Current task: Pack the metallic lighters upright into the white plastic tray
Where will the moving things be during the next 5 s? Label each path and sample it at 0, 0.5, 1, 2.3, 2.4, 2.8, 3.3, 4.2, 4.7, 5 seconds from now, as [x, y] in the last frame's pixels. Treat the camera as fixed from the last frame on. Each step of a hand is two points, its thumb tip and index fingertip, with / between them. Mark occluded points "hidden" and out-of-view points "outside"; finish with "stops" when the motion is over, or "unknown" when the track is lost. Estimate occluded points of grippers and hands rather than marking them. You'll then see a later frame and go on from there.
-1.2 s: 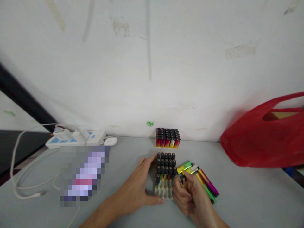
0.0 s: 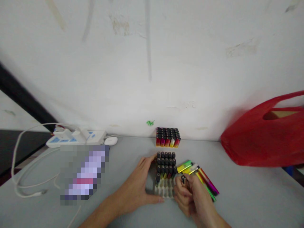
gold metallic lighter with black cap: [183, 181] [183, 182] [175, 183] [162, 179] stops
green and gold metallic lighter: [184, 166] [184, 166] [184, 166] [184, 166] [184, 166] [184, 166] [184, 166] hidden hidden [187, 181]
right hand: [180, 171]/[186, 194] [181, 172]/[186, 195] [176, 178]/[172, 197] [175, 181]/[173, 175] [185, 171]/[183, 168] [182, 168]/[187, 160] [185, 168]/[180, 165] unknown

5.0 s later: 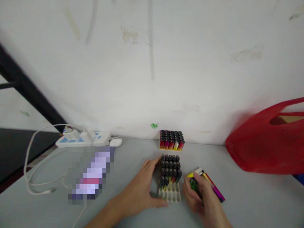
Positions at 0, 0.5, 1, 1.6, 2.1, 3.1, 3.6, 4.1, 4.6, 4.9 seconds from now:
green and gold metallic lighter: [194, 185] [191, 189] [191, 188] [190, 188] [191, 190] [176, 185] [174, 186] [171, 182] stops
right hand: [191, 170]/[195, 199] [184, 175]/[189, 201] unknown

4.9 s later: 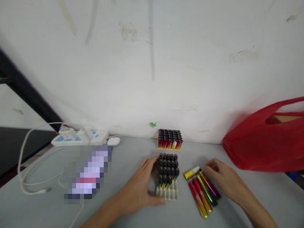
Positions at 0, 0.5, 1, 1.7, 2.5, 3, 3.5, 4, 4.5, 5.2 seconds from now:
purple and gold metallic lighter: [211, 185] [212, 179] [201, 161] [196, 157] [194, 168] [196, 174] [188, 184] [186, 184] stops
right hand: [205, 166]/[206, 172] [203, 170]/[207, 177] [203, 156]/[202, 157] [197, 159]/[192, 160] [193, 161]/[185, 168] [193, 163]/[197, 187] [185, 171]/[188, 196] [181, 172]/[185, 197] stops

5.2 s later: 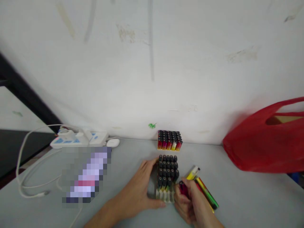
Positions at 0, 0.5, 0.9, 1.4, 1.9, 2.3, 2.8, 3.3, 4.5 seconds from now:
purple and gold metallic lighter: [184, 189] [184, 189] [183, 189] [183, 189] [183, 190] [183, 189] [181, 194] [178, 187] [173, 184]
right hand: [179, 175]/[184, 201] [179, 173]/[183, 200] [178, 176]/[182, 201] [180, 173]/[183, 200] [177, 176]/[181, 200] [179, 174]/[183, 202] [183, 189]/[172, 197] [174, 193]/[173, 185] [193, 167]/[197, 164]

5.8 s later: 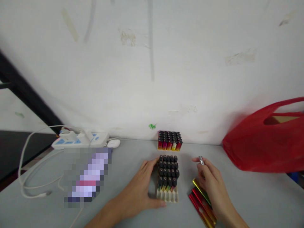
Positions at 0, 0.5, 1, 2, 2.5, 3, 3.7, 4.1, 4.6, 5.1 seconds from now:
silver and gold metallic lighter: [202, 163] [192, 171] [192, 171] [191, 171] [190, 166] [191, 168] [193, 173] [193, 177] [190, 179] [188, 183]
right hand: [196, 161]/[192, 160] [192, 163]/[183, 177] [192, 165]/[185, 179] [192, 177]/[191, 179] [188, 167]/[189, 172] unknown

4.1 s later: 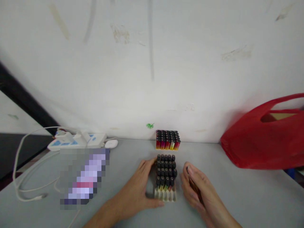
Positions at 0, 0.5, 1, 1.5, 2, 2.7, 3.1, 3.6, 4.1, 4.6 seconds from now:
silver and gold metallic lighter: [190, 177] [188, 178] [186, 182] [187, 179] [186, 181] [188, 177] [186, 183] [178, 181] stops
right hand: [186, 165]/[188, 186] [185, 166]/[188, 193] [181, 171]/[188, 196] [183, 167]/[188, 193] [183, 168]/[189, 194] [187, 165]/[181, 182] [185, 169]/[178, 175] [174, 181]/[174, 180] [175, 181]/[174, 179] [195, 164]/[198, 167]

